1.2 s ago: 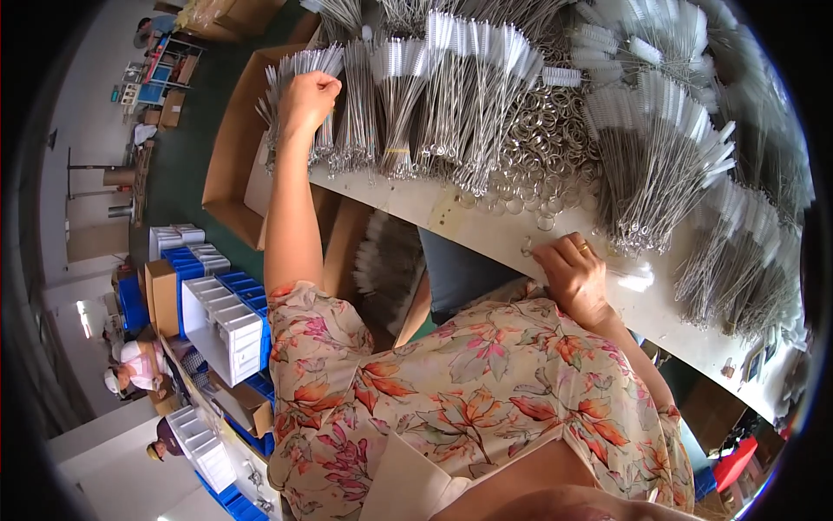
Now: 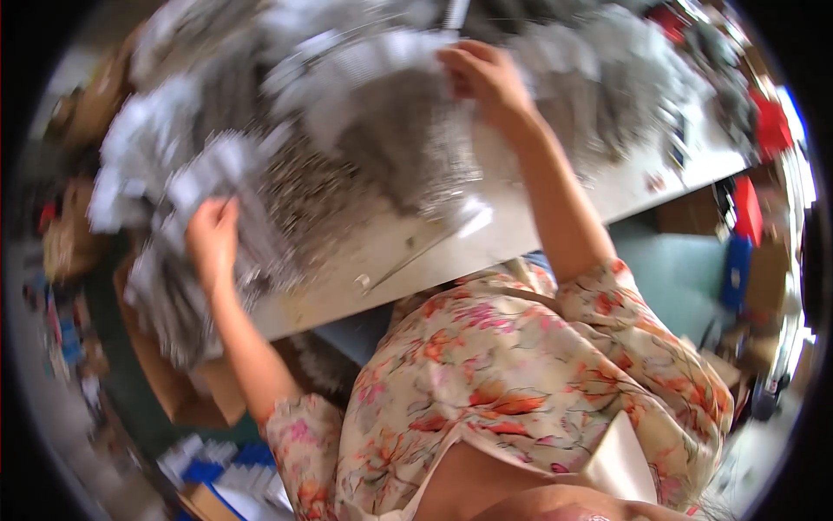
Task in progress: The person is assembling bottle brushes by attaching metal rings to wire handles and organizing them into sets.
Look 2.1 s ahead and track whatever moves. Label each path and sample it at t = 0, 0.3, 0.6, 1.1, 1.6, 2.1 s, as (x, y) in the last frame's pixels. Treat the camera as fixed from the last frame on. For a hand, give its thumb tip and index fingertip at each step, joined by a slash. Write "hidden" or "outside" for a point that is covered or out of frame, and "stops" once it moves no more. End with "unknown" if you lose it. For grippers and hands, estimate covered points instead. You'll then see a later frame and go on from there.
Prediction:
large wire brush with white bristles: hidden hidden hidden hidden (214, 206) (284, 134)
slim wire brush with white bristles: hidden hidden hidden hidden (636, 67) (561, 19)
left hand: (230, 201)/(224, 207) (209, 210)/(210, 214) (150, 228)/(146, 212) (203, 203)/(210, 183) (214, 226)/(225, 210) (338, 183)/(343, 151)
right hand: (443, 53)/(442, 61) (588, 35)/(567, 33) (598, 91)/(600, 90) (585, 68)/(589, 72) (630, 62)/(639, 63) (581, 7)/(567, 0)

